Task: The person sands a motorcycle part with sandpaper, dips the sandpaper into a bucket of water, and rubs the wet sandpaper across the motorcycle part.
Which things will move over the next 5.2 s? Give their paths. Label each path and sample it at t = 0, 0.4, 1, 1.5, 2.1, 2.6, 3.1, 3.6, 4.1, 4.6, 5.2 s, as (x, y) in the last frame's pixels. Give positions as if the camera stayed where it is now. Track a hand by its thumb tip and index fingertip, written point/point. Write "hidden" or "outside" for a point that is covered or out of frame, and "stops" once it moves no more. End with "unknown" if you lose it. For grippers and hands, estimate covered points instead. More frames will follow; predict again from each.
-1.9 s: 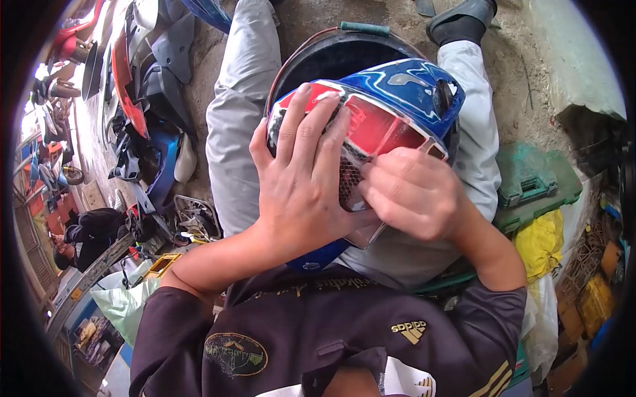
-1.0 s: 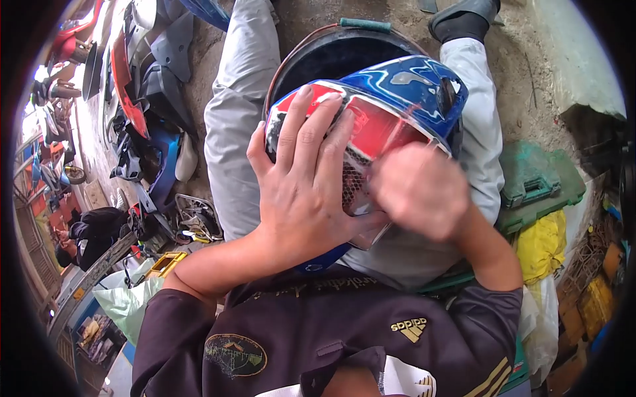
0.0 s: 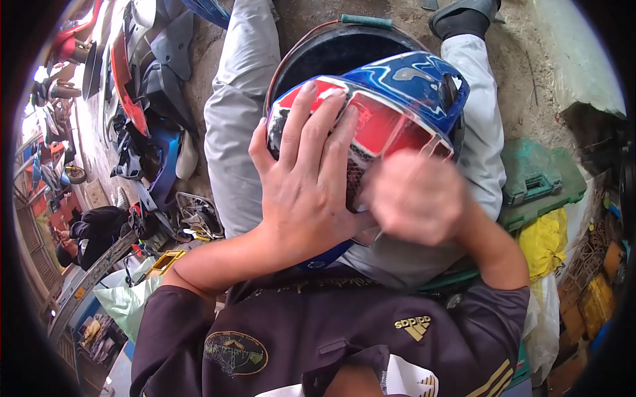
small reddish piece of sandpaper: hidden hidden hidden (406, 137) (360, 195) (358, 196) (374, 181) hidden hidden hidden hidden
left hand: (374, 208)/(348, 111) (371, 199)/(351, 107) (374, 202)/(352, 108) (371, 210)/(350, 108) (375, 205)/(347, 106) (375, 202)/(342, 98) (376, 203)/(342, 94) (374, 201)/(341, 96) (375, 203)/(345, 97) stops
right hand: (386, 209)/(379, 198) (393, 192)/(386, 175) (407, 157)/(404, 130) (401, 162)/(405, 146) (386, 192)/(375, 182) (382, 194)/(368, 186) (403, 165)/(383, 160) (391, 183)/(379, 170) (399, 172)/(387, 156) (404, 166)/(394, 144) (397, 172)/(384, 156)

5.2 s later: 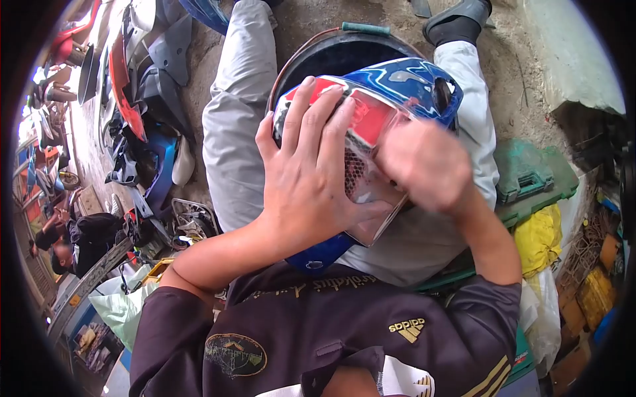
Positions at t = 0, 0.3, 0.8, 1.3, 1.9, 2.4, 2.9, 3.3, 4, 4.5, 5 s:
blue motorcycle fairing with red decals: (363, 147) (362, 148) (367, 146) (372, 145) (368, 144) (368, 143) (367, 140) (364, 141) (367, 143) (362, 143) (358, 176)
small reddish piece of sandpaper: hidden hidden hidden hidden hidden hidden (409, 120) hidden hidden (438, 95) (445, 113)
right hand: (398, 170)/(387, 154) (390, 185)/(376, 171) (401, 159)/(392, 144) (413, 144)/(407, 124) (405, 169)/(394, 151) (412, 141)/(403, 125) (420, 133)/(405, 116) (407, 143)/(395, 126) (414, 142)/(401, 122) (437, 98)/(435, 85) (440, 124)/(448, 110)

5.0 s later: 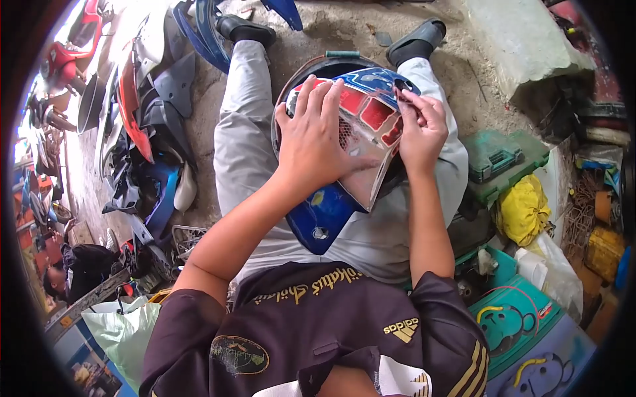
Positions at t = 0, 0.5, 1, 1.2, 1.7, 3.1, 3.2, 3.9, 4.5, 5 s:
blue motorcycle fairing with red decals: (350, 141) (357, 153) (349, 150) (348, 150) (349, 150) (340, 152) (338, 151) (340, 147) (344, 148) (361, 158)
small reddish piece of sandpaper: (403, 95) (389, 115) (390, 117) (389, 115) (390, 123) (374, 111) (375, 110) (380, 112) (393, 119) (407, 117)
left hand: (371, 161)/(339, 79) (375, 171)/(349, 90) (371, 165)/(341, 85) (370, 164)/(341, 83) (371, 167)/(344, 84) (369, 166)/(345, 82) (367, 165)/(343, 81) (366, 163)/(340, 80) (366, 165)/(342, 83) (378, 171)/(368, 99)
right hand: (402, 104)/(405, 92) (388, 124)/(394, 105) (386, 122)/(391, 99) (389, 118)/(395, 107) (398, 132)/(399, 123) (365, 115)/(368, 104) (369, 121)/(375, 104) (373, 125)/(378, 106) (389, 130)/(389, 108) (404, 120)/(404, 110)

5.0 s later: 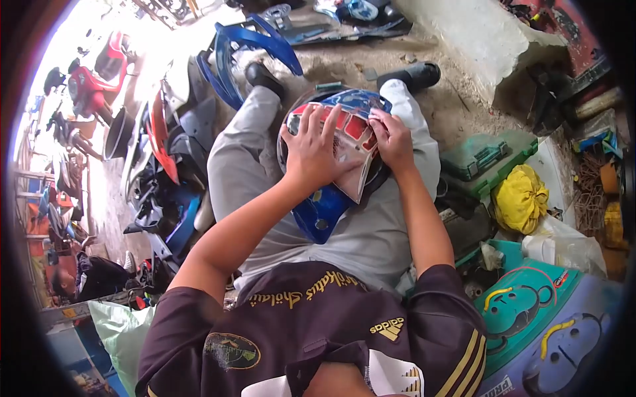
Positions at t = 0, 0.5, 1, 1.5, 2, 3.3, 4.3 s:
blue motorcycle fairing with red decals: (340, 151) (339, 150) (325, 135) (322, 129) stops
small reddish piece of sandpaper: (375, 119) (375, 124) (362, 125) (349, 114) (339, 120) (338, 115) (341, 112)
left hand: (357, 162)/(337, 105) (343, 170)/(342, 114) (322, 154)/(338, 108) (317, 151)/(321, 104) stops
right hand: (372, 121)/(372, 114) (374, 125)/(373, 120) (364, 130)/(363, 124) (357, 118)/(345, 105) (351, 119)/(337, 109) (347, 114)/(334, 100) (349, 109)/(337, 98)

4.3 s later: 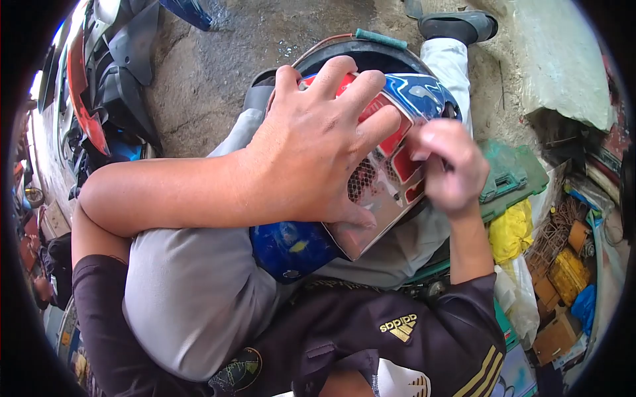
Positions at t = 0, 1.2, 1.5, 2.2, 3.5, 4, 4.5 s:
small reddish piece of sandpaper: (415, 147) (403, 174) (423, 141) (418, 148) (398, 175) (404, 159) (407, 156)
right hand: (424, 136)/(424, 124) (410, 168)/(408, 158) (423, 146)/(424, 132) (406, 159)/(411, 144) (400, 173)/(402, 166) (417, 149)/(413, 147) (412, 163)/(412, 148)

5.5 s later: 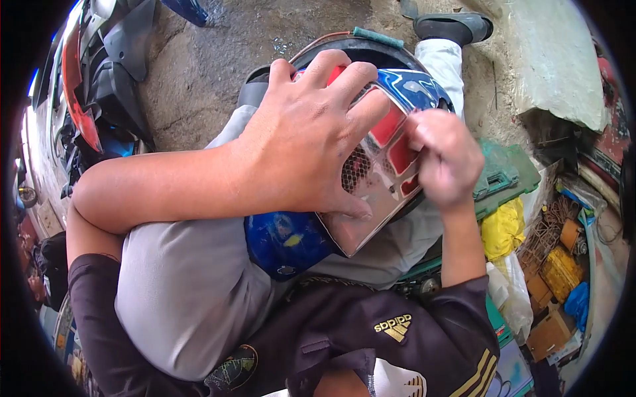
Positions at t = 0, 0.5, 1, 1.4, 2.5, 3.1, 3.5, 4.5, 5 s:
blue motorcycle fairing with red decals: (357, 162) (356, 162) (356, 160) (357, 161) (352, 156) (352, 158) (354, 176) (357, 209) (335, 143)
small reddish piece of sandpaper: (413, 133) (414, 134) (402, 164) (413, 132) (460, 124) (462, 133) (454, 122) (464, 146) (387, 111)
left hand: (337, 191)/(374, 103) (339, 190)/(373, 102) (341, 190)/(371, 99) (341, 191)/(372, 98) (349, 174)/(365, 50) (336, 160)/(351, 66) (330, 167)/(378, 46) (418, 162)/(425, 133) (354, 133)/(348, 107)
right hand: (419, 136)/(415, 129) (414, 145)/(411, 135) (406, 167)/(408, 154) (413, 150)/(411, 144) (471, 128)/(481, 121) (466, 137)/(477, 130) (454, 121)/(459, 112) (477, 164)/(483, 133) (397, 173)/(415, 152)

